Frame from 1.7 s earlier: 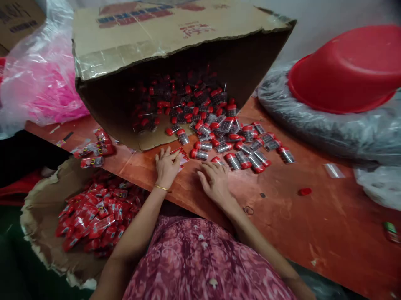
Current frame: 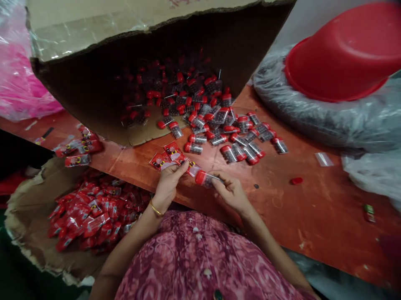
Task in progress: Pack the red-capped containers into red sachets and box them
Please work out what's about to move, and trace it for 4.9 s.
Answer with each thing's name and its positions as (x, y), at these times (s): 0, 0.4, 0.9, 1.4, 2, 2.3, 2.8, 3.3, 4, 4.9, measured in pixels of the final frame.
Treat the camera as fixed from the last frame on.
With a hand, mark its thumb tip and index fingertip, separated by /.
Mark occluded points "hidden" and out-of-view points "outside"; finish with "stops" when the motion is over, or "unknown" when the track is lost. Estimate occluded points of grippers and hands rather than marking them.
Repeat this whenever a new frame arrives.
red printed sachet: (191, 168) (184, 164) (182, 162) (183, 158) (183, 161) (189, 162) (177, 167) hidden hidden hidden
red-capped clear container: (205, 179) (199, 176) (194, 171) (192, 168) (190, 168) (193, 166) (178, 169) hidden hidden hidden
red printed sachet: hidden hidden hidden hidden hidden hidden (172, 151) (172, 151) (174, 152) (183, 164)
red-capped clear container: (228, 155) (228, 155) (228, 155) (228, 155) (228, 155) (228, 155) (228, 155) (209, 162) (205, 166) (209, 166)
left hand: (191, 162)/(189, 170) (195, 165)/(191, 166) (192, 164)/(192, 167) (194, 165)/(203, 165) (198, 167)/(204, 167) (197, 165)/(200, 175) (184, 173)/(189, 174) (104, 188)/(100, 183) (174, 154)/(176, 151) (188, 167)/(187, 171)
right hand: (210, 181)/(204, 179) (203, 175)/(198, 174) (198, 173)/(197, 180) (199, 175)/(194, 182) (196, 175)/(192, 184) (198, 173)/(194, 181) (185, 175)/(194, 183) (209, 166)/(209, 158) (203, 171)/(203, 163) (189, 167)/(187, 175)

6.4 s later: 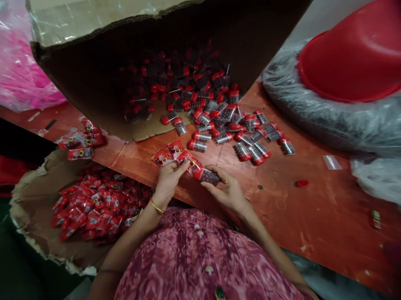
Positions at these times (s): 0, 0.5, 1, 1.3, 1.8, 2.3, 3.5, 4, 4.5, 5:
red printed sachet: (190, 163) (186, 156) (189, 156) (181, 158) (188, 154) (185, 155) (97, 187) hidden hidden hidden
red-capped clear container: (207, 176) (203, 169) (199, 167) (197, 170) (197, 167) (198, 168) (100, 187) hidden hidden hidden
left hand: (193, 161)/(190, 165) (197, 161)/(196, 165) (199, 163)/(201, 167) (197, 161)/(197, 161) (195, 159)/(198, 163) (199, 159)/(199, 160) (107, 188)/(98, 185) (141, 176)/(139, 170) (183, 153)/(183, 147) (181, 149)/(183, 145)
right hand: (203, 183)/(202, 171) (197, 176)/(201, 163) (204, 173)/(203, 170) (202, 176)/(201, 173) (202, 171)/(202, 169) (201, 172)/(201, 169) unknown

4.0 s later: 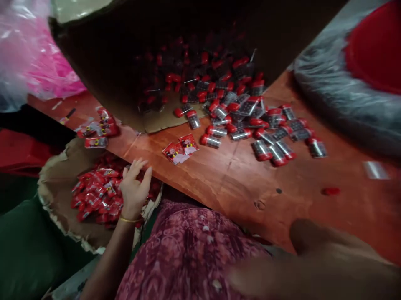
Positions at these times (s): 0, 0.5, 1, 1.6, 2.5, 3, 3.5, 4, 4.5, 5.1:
red printed sachet: (189, 144) (189, 143) (190, 141) (205, 156) (208, 157) (203, 159) (208, 161) (206, 163) (202, 158) (193, 152)
red-capped clear container: (261, 150) (261, 150) (261, 150) (261, 150) (235, 158) (228, 168) (227, 178) (224, 176) (221, 171) (211, 166)
left hand: (150, 168)/(149, 162) (193, 148)/(194, 141) (193, 143)/(194, 139) (212, 161)/(211, 160) (210, 153)/(202, 157) (203, 153)/(197, 158) (209, 157)/(204, 164) (210, 161)/(205, 169) (219, 165)/(215, 164) (209, 156)/(208, 151)

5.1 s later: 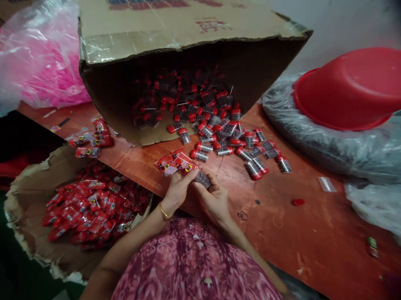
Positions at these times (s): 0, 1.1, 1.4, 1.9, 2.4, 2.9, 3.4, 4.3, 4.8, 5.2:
red printed sachet: (185, 163) (89, 207) hidden hidden hidden hidden hidden hidden hidden hidden
red-capped clear container: (200, 177) (91, 207) hidden hidden hidden hidden hidden hidden hidden hidden
red printed sachet: hidden (179, 157) (179, 157) (181, 155) (191, 158) (191, 168) (196, 173) (199, 175) (199, 170) (194, 167)
red-capped clear container: (253, 170) (250, 169) (217, 172) (217, 172) (225, 172) (225, 172) (228, 175) (212, 189) (210, 183) (203, 180)
left hand: (199, 167)/(198, 164) (104, 203)/(95, 209) (135, 177)/(133, 170) (180, 159)/(182, 155) (192, 167)/(187, 153) (199, 172)/(192, 177) (200, 169)/(194, 177) (201, 170)/(195, 182) (208, 176)/(205, 176) (208, 173)/(203, 185)
right hand: (199, 181)/(200, 171) (247, 168)/(247, 163) (224, 179)/(215, 171) (220, 177)/(217, 172) (197, 162)/(193, 166) (199, 171)/(195, 177) (220, 182)/(228, 174) (217, 189)/(212, 194) (215, 184)/(207, 188) (207, 183)/(201, 185)

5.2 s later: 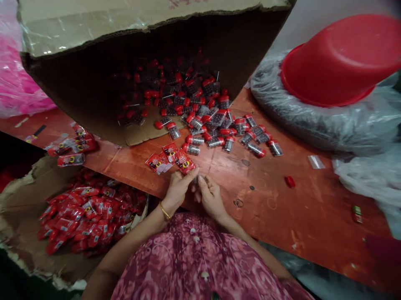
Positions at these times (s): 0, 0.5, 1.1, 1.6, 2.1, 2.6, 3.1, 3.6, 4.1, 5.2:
red printed sachet: (185, 163) (185, 162) (187, 162) (190, 159) (189, 159) (176, 147) (201, 174) (193, 169) (192, 168) (192, 165)
red-capped clear container: (195, 176) (196, 173) (195, 173) (201, 172) (198, 173) (204, 174) (217, 161) (221, 164) (221, 165) (208, 178)
left hand: (199, 168)/(196, 180) (197, 172)/(198, 181) (205, 171)/(204, 176) (199, 172)/(201, 175) (202, 170)/(199, 175) (178, 147)/(181, 154) (202, 178)/(194, 186) (193, 171)/(193, 173) (192, 166)/(190, 171) (187, 165)/(188, 168)
right hand: (199, 178)/(194, 180) (199, 177)/(194, 174) (199, 178)/(193, 181) (201, 176)/(197, 174) (201, 176)/(195, 176) (208, 178)/(202, 177) (209, 173)/(204, 166) (199, 172)/(196, 177) (224, 162)/(208, 156) (214, 182)/(213, 183)

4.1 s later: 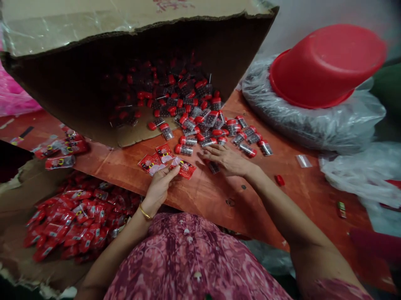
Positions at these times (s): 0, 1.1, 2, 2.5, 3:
red-capped clear container: (212, 165) (199, 178) (204, 177) (195, 182) (186, 170)
right hand: (216, 162)/(200, 157) (205, 182)/(204, 183) (204, 182)/(207, 181) (196, 185)/(197, 185) (190, 177)/(190, 171)

